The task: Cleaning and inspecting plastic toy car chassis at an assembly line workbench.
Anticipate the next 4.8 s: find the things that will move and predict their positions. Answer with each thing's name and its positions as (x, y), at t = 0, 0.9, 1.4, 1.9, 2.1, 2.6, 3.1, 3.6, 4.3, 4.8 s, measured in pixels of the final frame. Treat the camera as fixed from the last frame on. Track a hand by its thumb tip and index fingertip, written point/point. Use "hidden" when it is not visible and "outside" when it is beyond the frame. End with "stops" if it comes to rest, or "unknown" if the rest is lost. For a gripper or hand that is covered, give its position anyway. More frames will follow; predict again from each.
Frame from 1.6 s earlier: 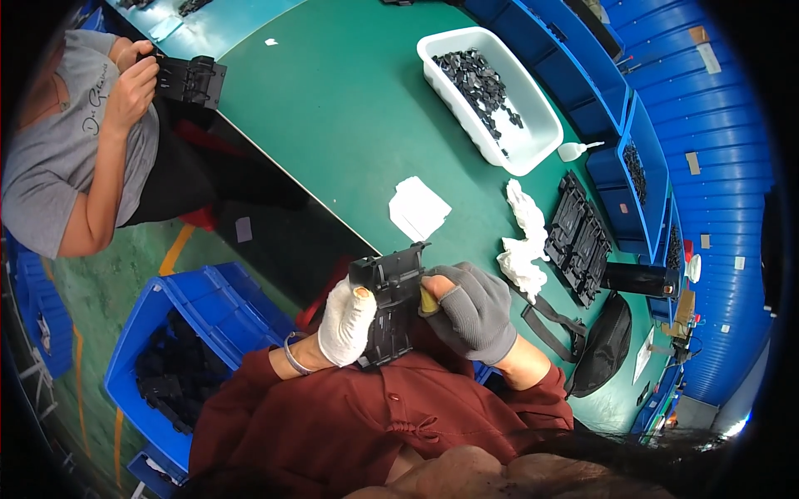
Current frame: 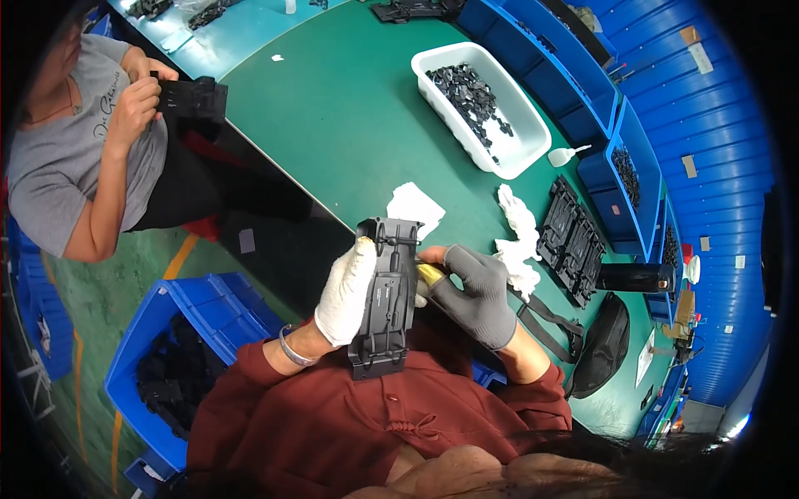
black toy car chassis: (386, 297) (377, 311) (383, 315) (390, 312) (393, 309) (394, 301) (390, 302) (381, 298) (364, 285) (366, 264)
left hand: (359, 234)/(411, 246) (332, 234)/(407, 260) (348, 252)/(404, 263) (361, 271)/(403, 263) (368, 271)/(409, 258) (372, 265)/(414, 256) (366, 253)/(412, 255) (336, 227)/(408, 246) (301, 223)/(384, 235) (305, 273)/(377, 225)
right hand: (434, 275)/(428, 256) (422, 266)/(413, 256) (422, 285)/(418, 272) (425, 293)/(426, 277) (429, 292)/(432, 273) (436, 288)/(434, 265) (437, 284)/(429, 262) (423, 262)/(414, 252) (429, 258)/(412, 247) (405, 276)/(394, 267)

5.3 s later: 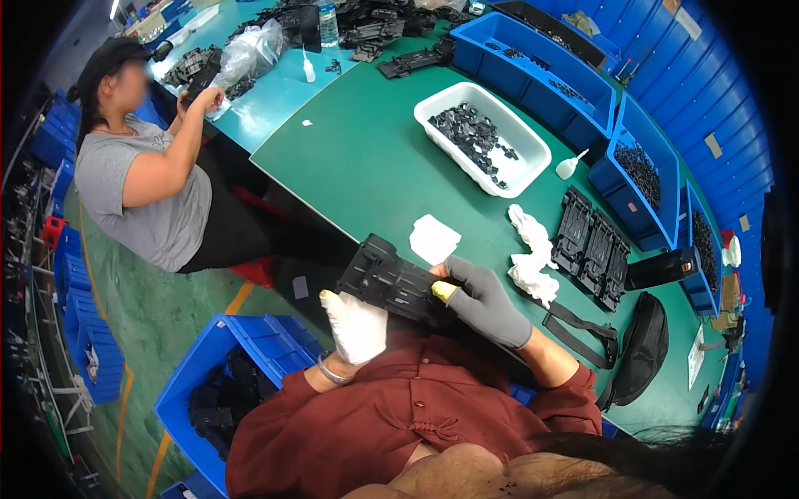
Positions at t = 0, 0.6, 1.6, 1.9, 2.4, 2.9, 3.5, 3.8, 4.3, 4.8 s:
black toy car chassis: (399, 284) (406, 300) (372, 211) (362, 211) (346, 202) (350, 200) (363, 204) (376, 221) (417, 246) (420, 243)
small black plastic part: hidden hidden hidden hidden hidden hidden (507, 149) (471, 230) (456, 265) (457, 270)
left hand: (317, 291)/(375, 251) (361, 268)/(412, 300) (331, 241)/(385, 219) (325, 241)/(379, 219) (325, 246)/(370, 209) (328, 245)/(383, 213) (338, 270)/(394, 223) (353, 282)/(416, 238) (398, 314)/(449, 272) (384, 291)/(448, 266)
right hand: (442, 289)/(433, 282) (443, 284)/(430, 275) (460, 268)/(445, 249) (542, 163)/(546, 167) (518, 157)/(516, 159) (513, 151)/(513, 151) (510, 160)/(512, 157) (481, 228)/(477, 237) (469, 269)/(468, 277) (482, 271)/(470, 261)

